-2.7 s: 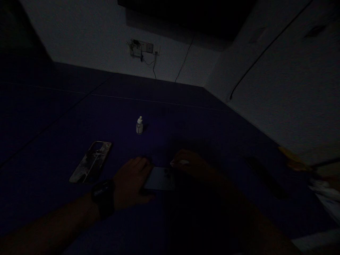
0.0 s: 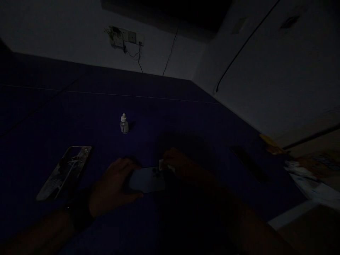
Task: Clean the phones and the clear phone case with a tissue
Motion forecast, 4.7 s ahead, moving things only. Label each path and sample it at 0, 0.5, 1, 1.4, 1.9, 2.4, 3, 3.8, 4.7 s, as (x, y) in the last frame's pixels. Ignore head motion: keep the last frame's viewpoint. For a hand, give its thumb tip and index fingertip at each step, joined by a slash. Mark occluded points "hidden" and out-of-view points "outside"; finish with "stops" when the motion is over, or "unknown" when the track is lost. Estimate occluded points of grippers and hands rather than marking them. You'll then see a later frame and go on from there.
white tissue: (164, 166) (165, 170) (158, 172) (156, 174) (160, 171) (159, 166) (158, 168) (159, 175) (160, 173)
right hand: (165, 166)/(160, 171) (165, 173)/(162, 177) (157, 175)/(155, 179) (156, 178)/(155, 179) (159, 174)/(156, 178) (160, 166)/(157, 171) (158, 173)/(157, 175) (159, 180)/(158, 184) (159, 179)/(157, 179)

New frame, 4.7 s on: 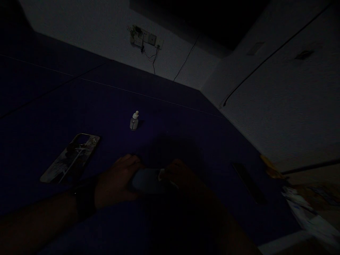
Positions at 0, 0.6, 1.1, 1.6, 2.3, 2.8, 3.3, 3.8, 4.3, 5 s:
white tissue: (163, 176) (163, 176) (166, 176) (166, 175) (161, 177) (161, 177) (165, 174) (160, 172) (160, 172) (172, 169)
right hand: (162, 181)/(159, 181) (167, 181)/(158, 180) (168, 183)/(161, 182) (166, 182)/(160, 181) (161, 186)/(156, 185) (164, 187)/(156, 185) (167, 181)/(159, 179) (162, 178)/(154, 177) (161, 180)/(153, 178) (175, 175)/(166, 172)

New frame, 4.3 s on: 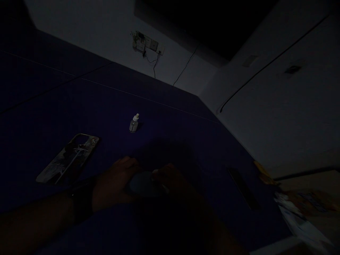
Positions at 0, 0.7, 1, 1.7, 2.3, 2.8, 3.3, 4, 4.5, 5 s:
blue smartphone: (147, 184) (146, 183) (146, 184) (147, 184) (143, 183) (138, 181) (138, 182) (143, 186) (138, 185) (138, 185)
white tissue: (157, 175) (169, 173) (162, 174) (164, 176) (163, 176) (144, 176) (136, 174) (161, 179) (128, 174) (129, 174)
left hand: (139, 195)/(145, 178) (137, 195)/(146, 177) (137, 195)/(145, 177) (138, 196)/(145, 177) (121, 203)/(130, 168) (118, 196)/(127, 170) (120, 197)/(126, 169) (121, 198)/(129, 170) stops
right hand: (158, 184)/(151, 181) (172, 179)/(164, 175) (163, 181)/(155, 178) (165, 185)/(158, 182) (168, 179)/(160, 175) (148, 181)/(139, 178) (139, 179)/(131, 179) (167, 180)/(161, 185) (130, 181)/(123, 179) (132, 181)/(125, 179)

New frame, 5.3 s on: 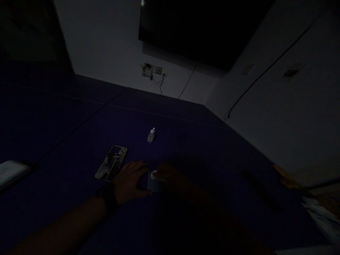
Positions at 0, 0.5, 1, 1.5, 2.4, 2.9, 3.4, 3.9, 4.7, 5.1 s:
white tissue: (155, 175) (156, 177) (156, 194) (161, 184) (165, 190) (165, 193) (168, 184) (170, 175) (174, 187) (175, 176)
right hand: (157, 182)/(152, 182) (158, 182)/(153, 182) (159, 194)/(154, 194) (162, 189)/(159, 189) (165, 186)/(164, 191) (169, 194)/(164, 196) (170, 183)/(167, 188) (173, 180)/(168, 179) (177, 192)/(172, 191) (177, 180)/(172, 179)

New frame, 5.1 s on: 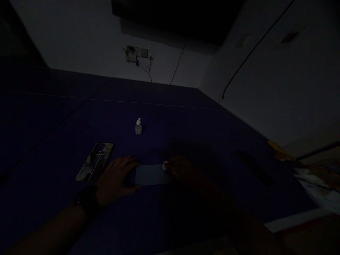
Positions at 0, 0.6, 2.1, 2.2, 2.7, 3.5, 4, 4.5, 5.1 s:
white tissue: (166, 166) (168, 165) (165, 165) (163, 167) (168, 168) (169, 169) (167, 173) (174, 168) (165, 167)
right hand: (169, 170)/(164, 169) (171, 168)/(166, 168) (167, 168)/(162, 169) (167, 171)/(162, 171) (168, 171)/(164, 173) (169, 172)/(164, 172) (168, 178)/(165, 180) (176, 173)/(171, 173) (165, 167)/(162, 168)

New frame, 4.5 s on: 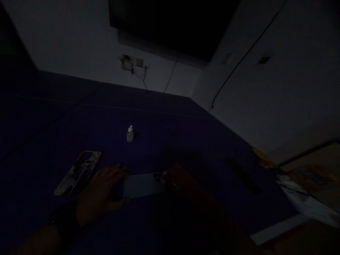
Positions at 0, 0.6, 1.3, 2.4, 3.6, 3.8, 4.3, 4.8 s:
white tissue: (165, 178) (156, 176) (167, 175) (161, 175) (145, 138) stops
clear patterned phone case: (79, 173) (79, 173) (79, 173) (79, 173) (79, 173) (79, 173) (83, 170) (143, 185)
left hand: (125, 198)/(130, 176) (126, 199)/(130, 177) (126, 198)/(130, 176) (127, 199)/(130, 176) (138, 220)/(130, 184) (130, 211)/(124, 185) (92, 177)/(77, 170) (145, 200)/(136, 175)
right hand: (167, 183)/(162, 183) (156, 176)/(153, 177) (167, 173)/(162, 178) (162, 176)/(156, 179) (141, 148)/(142, 139) (149, 146)/(147, 137) (167, 170)/(161, 168) (156, 173)/(157, 168)

